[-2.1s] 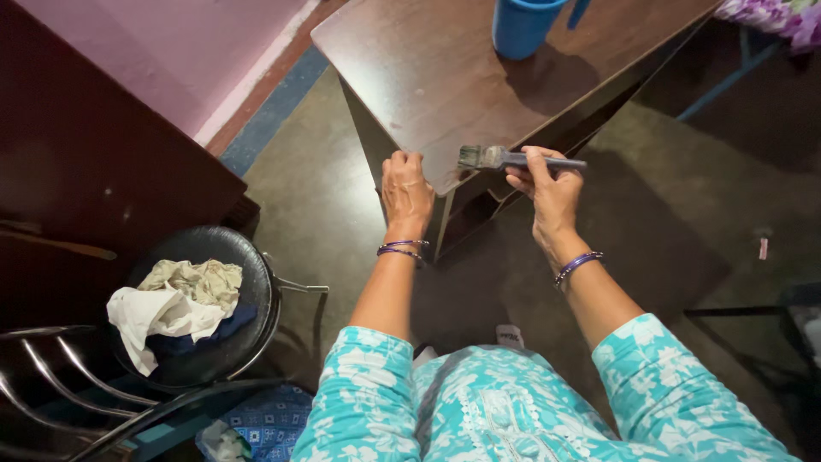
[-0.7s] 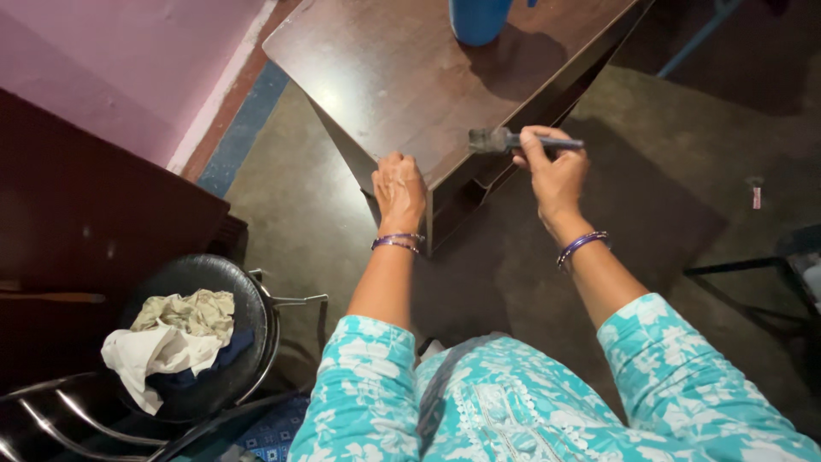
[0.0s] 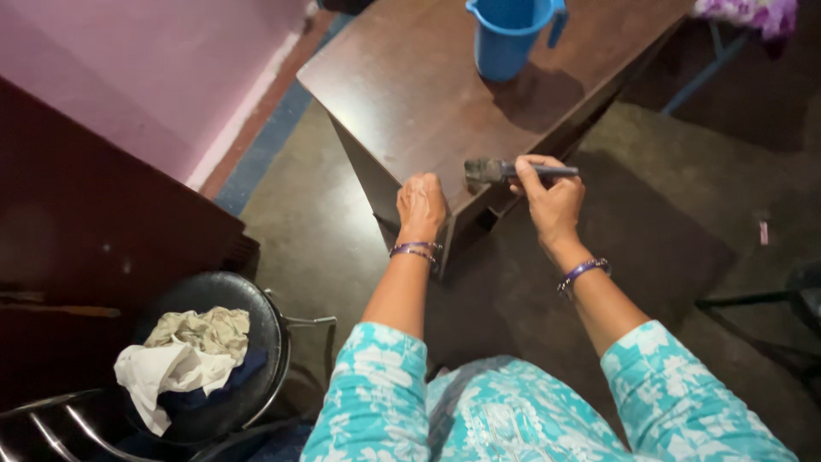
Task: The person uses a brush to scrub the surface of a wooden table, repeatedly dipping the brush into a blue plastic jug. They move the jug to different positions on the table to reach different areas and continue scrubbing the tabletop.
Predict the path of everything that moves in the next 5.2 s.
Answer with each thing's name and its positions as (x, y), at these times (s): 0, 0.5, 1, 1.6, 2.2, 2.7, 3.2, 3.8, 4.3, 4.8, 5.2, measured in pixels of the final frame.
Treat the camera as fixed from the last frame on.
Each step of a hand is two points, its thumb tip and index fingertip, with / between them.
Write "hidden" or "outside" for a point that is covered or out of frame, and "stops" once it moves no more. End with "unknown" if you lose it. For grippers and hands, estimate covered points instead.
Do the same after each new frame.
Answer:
paintbrush with grey handle: (516, 171) (468, 126) (456, 118) (477, 142) (504, 164) (503, 195) (501, 200) (515, 192) (526, 193) (550, 187) (543, 188)
left hand: (434, 185)/(433, 189) (384, 141)/(388, 122) (382, 135)/(382, 122) (399, 166)/(401, 164) (406, 190)/(410, 179) (417, 198)/(420, 200) (421, 198)/(420, 197) (418, 205)/(420, 202) (422, 209)/(425, 198) (422, 206)/(423, 205) (442, 197)/(442, 197)
right hand: (522, 161)/(519, 159) (469, 111)/(469, 108) (458, 103)/(453, 103) (478, 130)/(475, 128) (510, 151)/(509, 151) (508, 185)/(505, 186) (506, 192)/(503, 192) (516, 181)/(515, 182) (531, 184)/(529, 183) (553, 179)/(550, 177) (547, 181)/(542, 179)

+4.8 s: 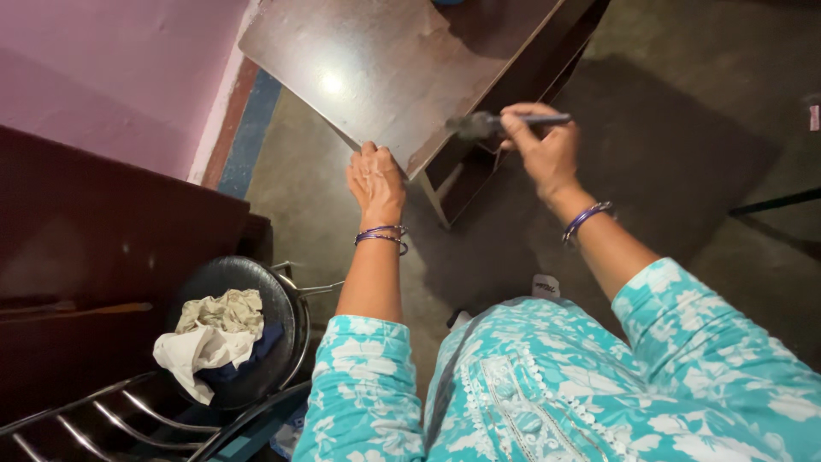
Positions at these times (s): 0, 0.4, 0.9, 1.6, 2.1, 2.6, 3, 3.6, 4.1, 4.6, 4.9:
paintbrush with grey handle: (505, 123) (498, 126) (516, 103) (571, 50) (588, 38) (595, 50) (539, 102) (519, 128) (505, 143) (501, 150) (470, 168)
left hand: (385, 165)/(387, 163) (404, 151)/(405, 151) (422, 123)/(422, 133) (420, 122)/(421, 136) (421, 129)/(421, 137) (424, 142)/(413, 118) (408, 162)/(396, 135) (389, 176)/(381, 148) (385, 185)/(376, 156) (389, 187)/(377, 157) (397, 183)/(383, 153)
right hand: (506, 115)/(505, 111) (501, 117)/(497, 115) (519, 93)/(514, 91) (575, 37)/(570, 38) (592, 27)/(587, 27) (613, 40)/(603, 42) (553, 89)/(544, 95) (533, 116)/(522, 116) (517, 131)/(507, 135) (513, 142)/(504, 142) (482, 156)/(471, 161)

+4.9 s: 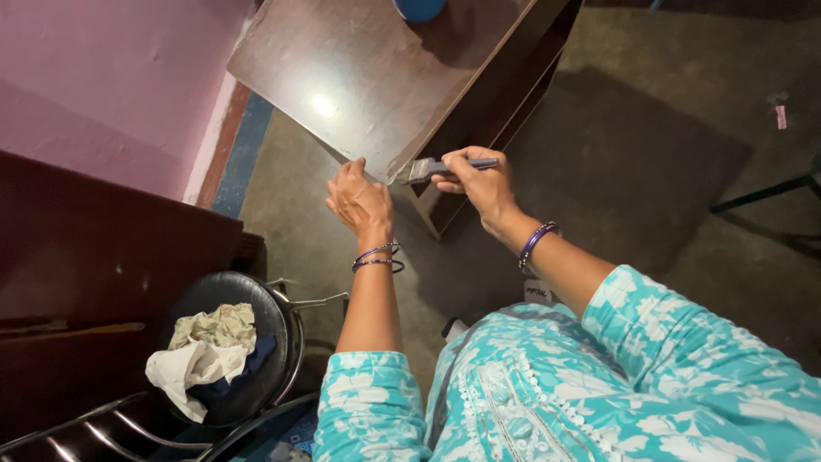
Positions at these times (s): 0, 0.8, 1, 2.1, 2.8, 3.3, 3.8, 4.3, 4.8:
paintbrush with grey handle: (441, 168) (511, 108) (533, 80) (530, 63) (570, 21) (571, 13) (576, 8) stops
left hand: (376, 187)/(361, 159) (404, 154)/(397, 129) (416, 145)/(410, 120) (457, 88)/(456, 73) (464, 62)/(467, 59) (470, 67)/(471, 70) (484, 56)/(482, 45) (489, 51)/(493, 48) (491, 42)/(493, 47)
right hand: (451, 156)/(442, 161) (522, 98)/(512, 99) (540, 73)/(533, 71) (548, 53)/(534, 57) (587, 11)/(571, 15) (586, 1)/(571, 6) outside/(575, 2) stops

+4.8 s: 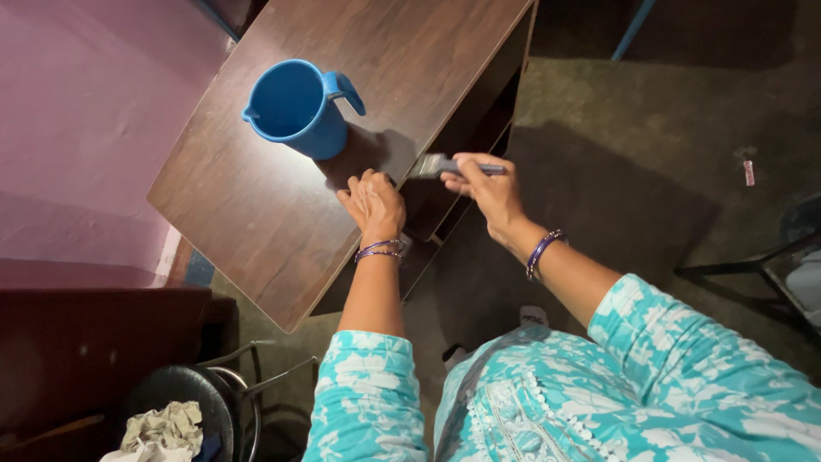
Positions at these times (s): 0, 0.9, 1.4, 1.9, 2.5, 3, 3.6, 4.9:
paintbrush with grey handle: (455, 167) (473, 143) (475, 145) (472, 145) (489, 125) (506, 107) (522, 82) (540, 61)
left hand: (384, 188)/(389, 190) (387, 184)/(389, 188) (388, 188)/(392, 189) (385, 179)/(388, 182) (413, 150)/(415, 150) (409, 137)/(414, 142) (411, 137)/(415, 143) (448, 114)/(453, 113)
right hand: (464, 159)/(455, 160) (482, 137)/(473, 135) (485, 138)/(473, 138) (484, 137)/(474, 137) (502, 117)/(492, 117) (520, 95)/(508, 101) (533, 73)/(522, 74) (553, 53)/(542, 54)

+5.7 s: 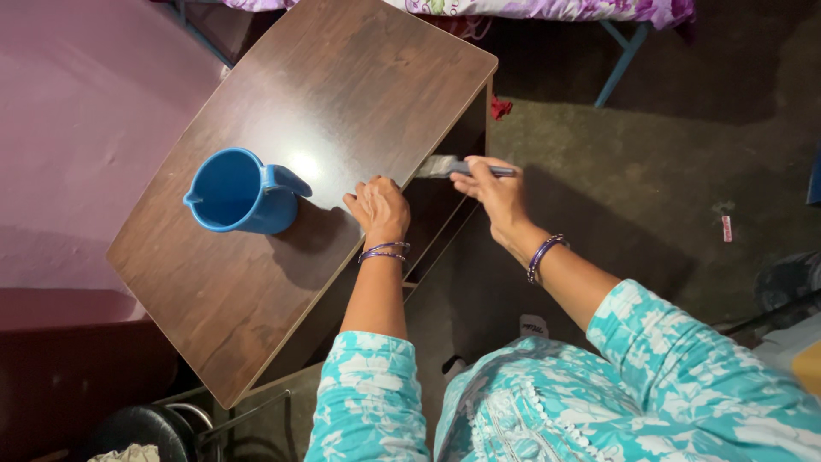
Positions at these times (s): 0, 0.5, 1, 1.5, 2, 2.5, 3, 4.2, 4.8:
paintbrush with grey handle: (463, 168) (473, 160) (486, 147) (499, 133) (502, 129) (509, 114) (531, 93) (512, 102) (527, 94)
left hand: (386, 194)/(393, 197) (388, 195)/(394, 196) (389, 193)/(395, 194) (384, 183)/(391, 188) (421, 144)/(426, 143) (426, 142)/(433, 145) (428, 144)/(434, 146) stops
right hand: (474, 161)/(466, 161) (483, 152)/(476, 150) (499, 140)/(489, 139) (510, 127)/(502, 126) (515, 123)/(506, 123) (523, 105)/(513, 107) (543, 86)/(535, 86) (526, 96)/(515, 96) (540, 89)/(530, 88)

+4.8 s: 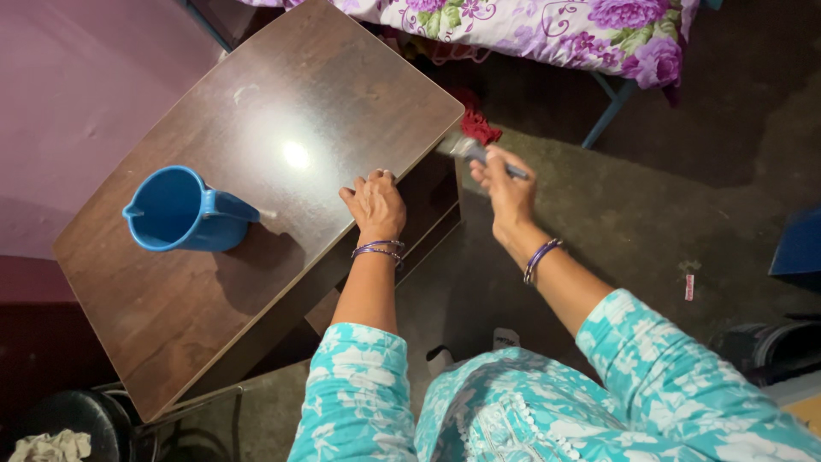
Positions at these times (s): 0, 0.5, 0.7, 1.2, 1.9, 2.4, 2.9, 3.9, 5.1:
paintbrush with grey handle: (482, 155) (478, 160) (470, 161) (447, 180) (407, 218) (410, 215) (403, 223) (399, 230) (335, 280)
left hand: (384, 190)/(391, 184) (381, 195)/(390, 182) (371, 199)/(379, 189) (351, 214)/(360, 207) (351, 208)/(360, 205) (350, 208)/(359, 206) (334, 224)/(347, 205) (323, 239)/(333, 235) (277, 275)/(294, 264)
right hand: (493, 154)/(487, 148) (491, 160)/(485, 156) (480, 159)/(474, 153) (456, 177)/(454, 170) (414, 217)/(412, 209) (415, 213)/(414, 205) (408, 222)/(408, 213) (406, 227)/(405, 222) (336, 279)/(341, 271)

